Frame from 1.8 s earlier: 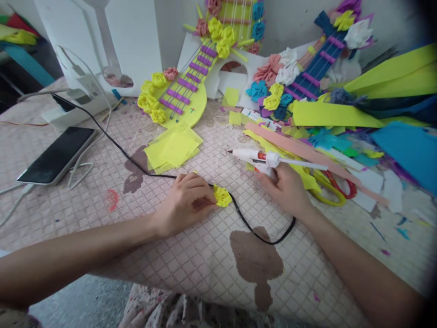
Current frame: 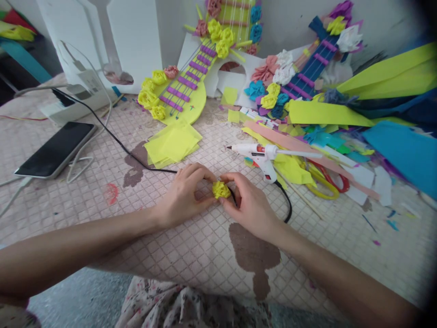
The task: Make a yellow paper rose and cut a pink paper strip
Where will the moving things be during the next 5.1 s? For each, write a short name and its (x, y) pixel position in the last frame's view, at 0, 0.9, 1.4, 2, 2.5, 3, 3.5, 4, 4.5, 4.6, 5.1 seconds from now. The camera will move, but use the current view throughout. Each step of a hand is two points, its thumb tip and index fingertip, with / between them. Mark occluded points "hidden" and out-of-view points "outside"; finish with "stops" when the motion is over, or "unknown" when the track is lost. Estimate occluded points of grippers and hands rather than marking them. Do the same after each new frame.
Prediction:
yellow paper rose: (221, 190) (220, 191) (220, 189) (220, 192) (220, 191) (217, 188) (209, 177) (209, 175) (205, 171) stops
white hot glue gun: (259, 156) (259, 156) (259, 156) (259, 156) (259, 156) (259, 156) (259, 155) (274, 149) (259, 180) stops
left hand: (217, 197)/(216, 183) (216, 199)/(220, 175) (216, 196)/(220, 174) (217, 199)/(223, 175) (216, 198)/(222, 175) (212, 194)/(218, 171) (205, 183)/(208, 159) (204, 181)/(207, 157) (200, 177)/(204, 153) (200, 177)/(206, 153) (202, 178)/(209, 158)
right hand: (223, 198)/(222, 180) (230, 201)/(226, 181) (233, 199)/(229, 186) (226, 201)/(222, 178) (227, 201)/(223, 179) (239, 193)/(234, 192) (266, 179)/(281, 188) (267, 169)/(268, 162) (258, 198)/(252, 183) (256, 198)/(252, 185) (255, 198)/(251, 186)

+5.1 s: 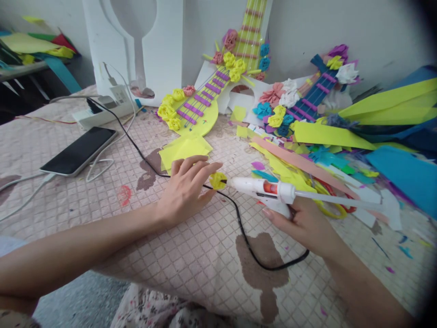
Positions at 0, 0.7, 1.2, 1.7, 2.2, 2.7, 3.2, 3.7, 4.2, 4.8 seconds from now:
yellow paper rose: (218, 180) (219, 183) (224, 191) (225, 192) (230, 190) (245, 190) (239, 193) (243, 199) (241, 198) (238, 194)
white hot glue gun: (268, 191) (280, 166) (257, 160) (261, 160) stops
left hand: (213, 186)/(222, 168) (214, 189)/(219, 166) (217, 196)/(224, 172) (218, 199)/(224, 173) (223, 197)/(229, 171) (237, 195)/(247, 169) (232, 199)/(241, 172) (234, 205)/(247, 177) (233, 205)/(245, 176) (230, 199)/(239, 172)
right hand: (264, 209)/(260, 198) (273, 183)/(273, 177) (255, 173)/(257, 168) (279, 177)/(278, 171) (265, 195)/(261, 193) (266, 194)/(261, 191) (256, 202)/(253, 190) (246, 213)/(247, 185) (258, 204)/(256, 184) (288, 187)/(286, 186)

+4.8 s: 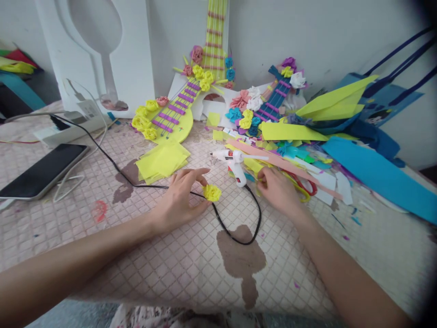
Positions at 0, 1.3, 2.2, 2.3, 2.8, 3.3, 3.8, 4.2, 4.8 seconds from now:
yellow paper rose: (212, 193) (210, 191) (217, 213) (216, 216) (218, 216) (218, 217) (218, 217) (218, 217) (212, 219)
white hot glue gun: (231, 161) (219, 143) stops
left hand: (206, 199)/(211, 173) (203, 198)/(207, 171) (212, 222)/(222, 191) (215, 226)/(222, 192) (204, 208)/(210, 200) (208, 209)/(211, 211) (197, 205)/(220, 202) (201, 217)/(223, 207) (210, 228)/(228, 211)
right hand: (261, 182)/(259, 180) (231, 159)/(233, 156) (238, 189)/(239, 191) (238, 190)/(238, 191) (239, 192)/(239, 195) (236, 198)/(235, 201) stops

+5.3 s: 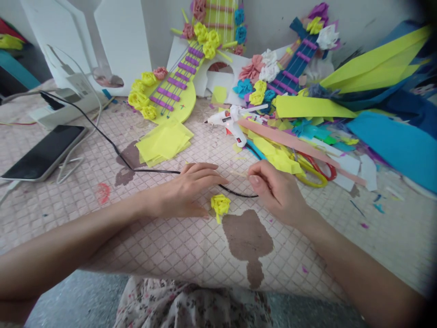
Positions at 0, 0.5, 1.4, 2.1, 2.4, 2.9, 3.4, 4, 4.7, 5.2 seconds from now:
thin wooden skewer: (259, 180) (252, 211) (258, 218) (258, 218) (259, 218) (260, 213) (256, 215) (247, 212) stops
left hand: (210, 215)/(228, 184) (209, 216)/(228, 188) (219, 224)/(222, 206) (216, 217)/(223, 212) (214, 217)/(219, 214) (215, 221)/(214, 212) (212, 217)/(218, 200) stops
right hand: (249, 181)/(249, 184) (235, 217)/(237, 216) (234, 221)/(235, 222) (233, 220)/(234, 220) (234, 220)/(235, 221) (238, 216)/(238, 214) (237, 216)/(230, 209) (232, 215)/(224, 209) stops

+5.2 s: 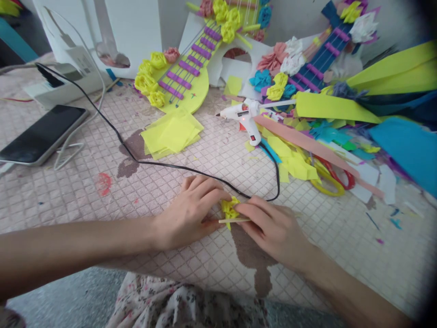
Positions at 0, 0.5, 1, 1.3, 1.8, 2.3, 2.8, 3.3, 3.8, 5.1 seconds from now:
thin wooden skewer: (259, 218) (259, 219) (270, 222) (273, 224) (274, 227) (275, 228) (273, 229) (274, 226) (278, 225) (279, 228)
left hand: (222, 218)/(230, 202) (224, 217)/(232, 203) (222, 217)/(231, 202) (226, 226)/(232, 204) (227, 223)/(232, 215) (225, 220)/(227, 221) (225, 220)/(225, 220) (227, 219)/(223, 222) (230, 222)/(226, 222) (228, 223)/(232, 225)
right hand: (242, 217)/(236, 212) (242, 218)/(236, 217) (254, 228)/(253, 225) (248, 224)/(248, 225) (244, 226)/(246, 227) (244, 227)/(247, 227) (236, 228)/(242, 226) (233, 225)/(241, 222) (241, 221)/(241, 226) (242, 225)/(238, 226)

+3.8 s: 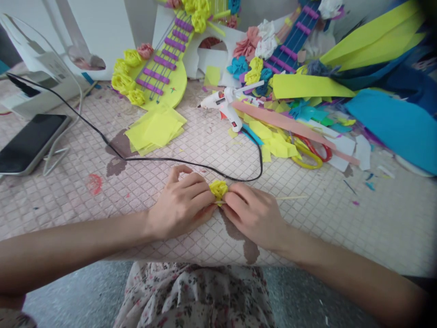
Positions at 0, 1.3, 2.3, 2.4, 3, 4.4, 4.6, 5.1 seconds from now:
yellow paper rose: (218, 190) (218, 192) (218, 192) (218, 192) (219, 192) (217, 193) (217, 193) (207, 183)
thin wooden skewer: (259, 200) (260, 202) (259, 202) (259, 202) (259, 202) (265, 206) (293, 173) hidden
left hand: (216, 202)/(212, 203) (213, 203)/(217, 205) (215, 203)/(214, 203) (215, 202)/(214, 202) (214, 202)/(215, 203) (211, 200)/(210, 205) (209, 199)/(209, 204) (198, 188)/(198, 194)
right hand: (226, 201)/(228, 205) (227, 204)/(225, 206) (226, 207)/(223, 208) (226, 206)/(222, 207) (226, 207)/(223, 208) (268, 206)/(263, 205) (286, 175)/(282, 175) (265, 136)/(266, 137)

